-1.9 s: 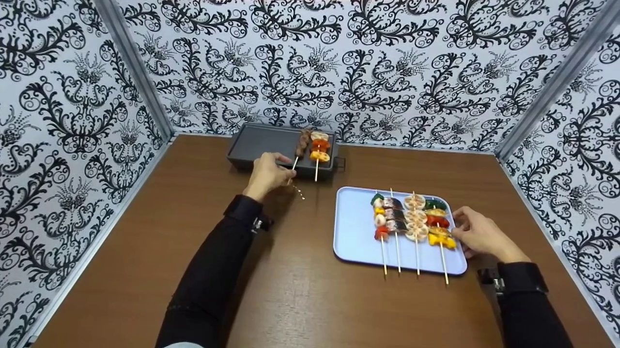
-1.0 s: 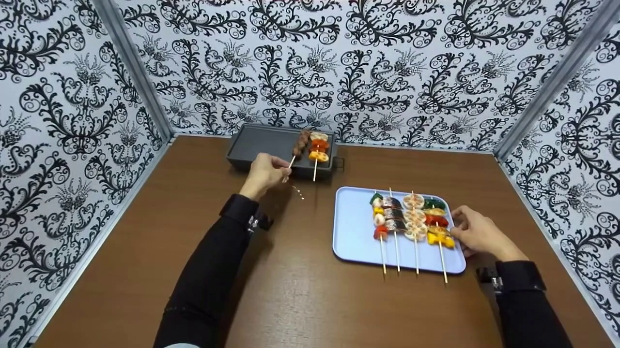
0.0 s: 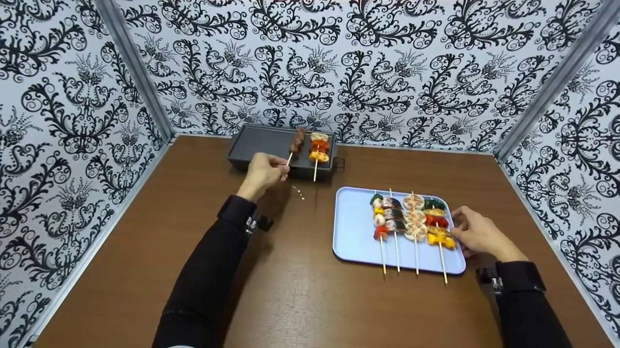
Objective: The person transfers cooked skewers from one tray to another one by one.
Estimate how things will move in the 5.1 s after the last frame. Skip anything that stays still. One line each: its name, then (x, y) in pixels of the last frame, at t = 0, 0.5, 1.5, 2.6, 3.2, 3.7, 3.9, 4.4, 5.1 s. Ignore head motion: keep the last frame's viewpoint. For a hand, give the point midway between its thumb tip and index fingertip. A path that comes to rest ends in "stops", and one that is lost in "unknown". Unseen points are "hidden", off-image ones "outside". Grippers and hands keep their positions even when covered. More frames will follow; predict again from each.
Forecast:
brown meatball skewer: (294, 148) (295, 145) (302, 148) (312, 162) (322, 170) (333, 180) (338, 185) (346, 198) (357, 214)
left hand: (290, 170) (291, 168) (299, 176) (308, 195) (316, 204) (328, 214) (332, 219) (341, 229) (354, 244)

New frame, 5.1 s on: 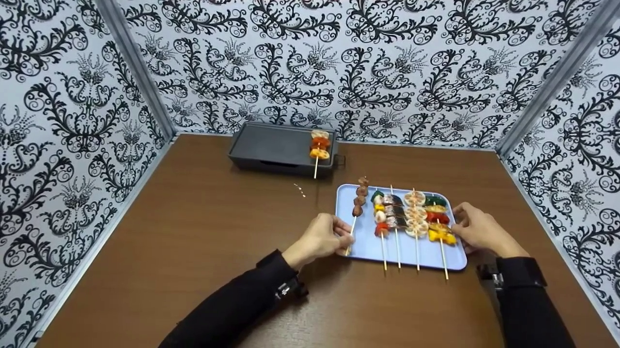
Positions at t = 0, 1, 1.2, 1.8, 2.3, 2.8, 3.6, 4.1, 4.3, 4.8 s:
brown meatball skewer: (357, 211) (367, 222) (366, 223) stops
left hand: (355, 240) (370, 254) (370, 254) (369, 247) (368, 233) (361, 216) (339, 185) (324, 170) (322, 167) (322, 163)

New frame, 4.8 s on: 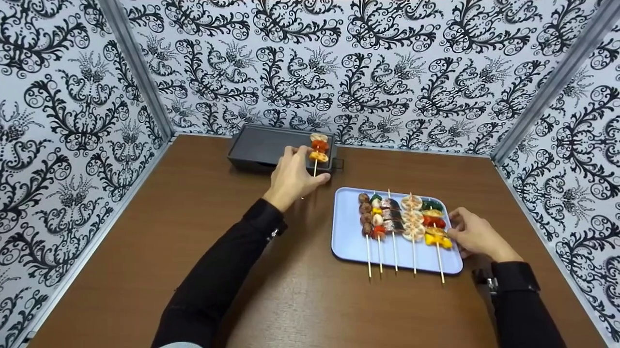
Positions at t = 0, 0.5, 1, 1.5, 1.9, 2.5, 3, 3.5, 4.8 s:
left hand: (322, 165) (322, 167) (318, 166) (316, 170) (316, 175) stops

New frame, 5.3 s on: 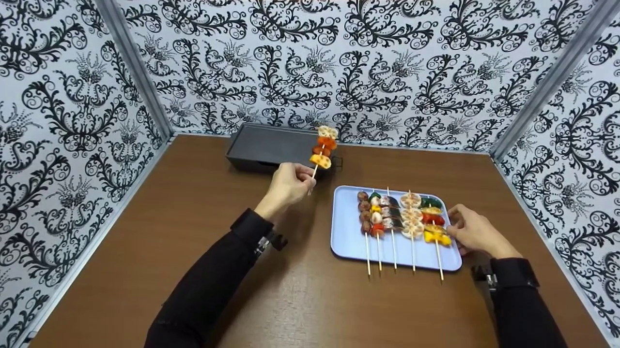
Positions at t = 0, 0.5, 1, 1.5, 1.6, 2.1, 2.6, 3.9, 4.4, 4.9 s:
skewer with lotus root slices and red and orange pieces: (323, 155) (325, 165) (327, 177) (333, 192) (335, 195) (340, 205) (343, 214) (346, 220) stops
left hand: (314, 181) (315, 193) (317, 208) (324, 224) (325, 226) (331, 235) (337, 245) (351, 253) (350, 253) (348, 246)

